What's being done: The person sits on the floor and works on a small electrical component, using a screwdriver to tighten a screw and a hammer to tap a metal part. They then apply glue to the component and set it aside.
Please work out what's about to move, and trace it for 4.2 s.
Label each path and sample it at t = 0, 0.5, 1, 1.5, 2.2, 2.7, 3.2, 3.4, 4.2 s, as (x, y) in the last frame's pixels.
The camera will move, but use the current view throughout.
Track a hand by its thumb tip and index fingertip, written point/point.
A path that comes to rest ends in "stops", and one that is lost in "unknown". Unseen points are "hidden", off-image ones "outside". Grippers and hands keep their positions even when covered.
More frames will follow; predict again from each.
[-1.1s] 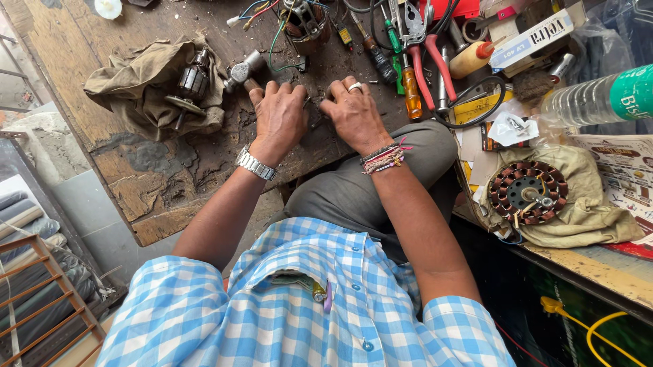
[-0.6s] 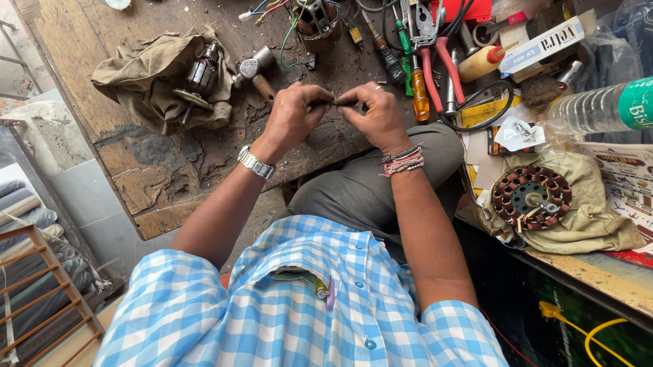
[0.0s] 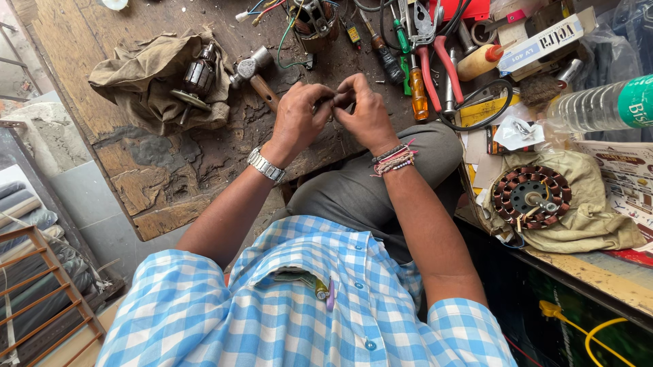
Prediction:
metal motor armature with end disc: (199, 75) (199, 75) (203, 67) (205, 79) (365, 60) (369, 69) stops
left hand: (330, 104)/(331, 96) (320, 101)/(322, 92) (198, 80)/(181, 67) (222, 91)/(179, 57) (351, 48)/(365, 50) (359, 49)/(366, 66) (358, 50)/(363, 65) stops
right hand: (333, 107)/(343, 89) (336, 103)/(335, 94) (336, 104)/(331, 99) (359, 83)/(362, 55) (431, 57)/(390, 79) (436, 63)/(376, 92) (428, 66)/(371, 94) stops

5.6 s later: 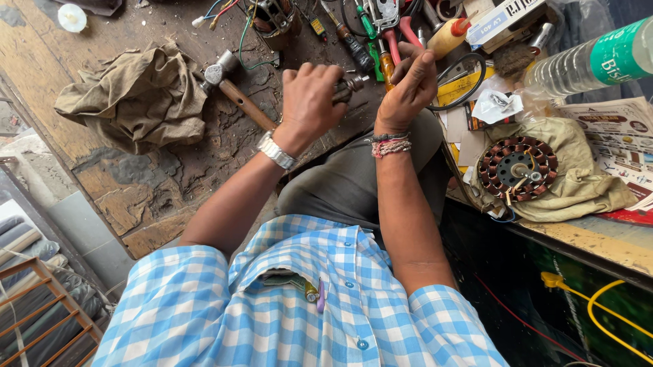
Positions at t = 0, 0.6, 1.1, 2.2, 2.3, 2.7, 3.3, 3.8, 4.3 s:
metal motor armature with end disc: (341, 91) (348, 113) stops
left hand: (341, 106)/(337, 75) (307, 142)/(306, 131) (313, 145)/(317, 138) (340, 165)/(330, 137) (340, 166)/(336, 140) (344, 159)/(331, 134) (309, 114)/(284, 83) (266, 153)/(228, 119) (239, 188)/(206, 171)
right hand: (430, 56)/(400, 51) (430, 110)/(432, 96) (409, 124)/(418, 111) (441, 150)/(454, 147) (441, 149)/(454, 146) (447, 145)/(457, 143) (438, 143)/(454, 140) (446, 139)/(454, 139) (461, 190)/(477, 191)

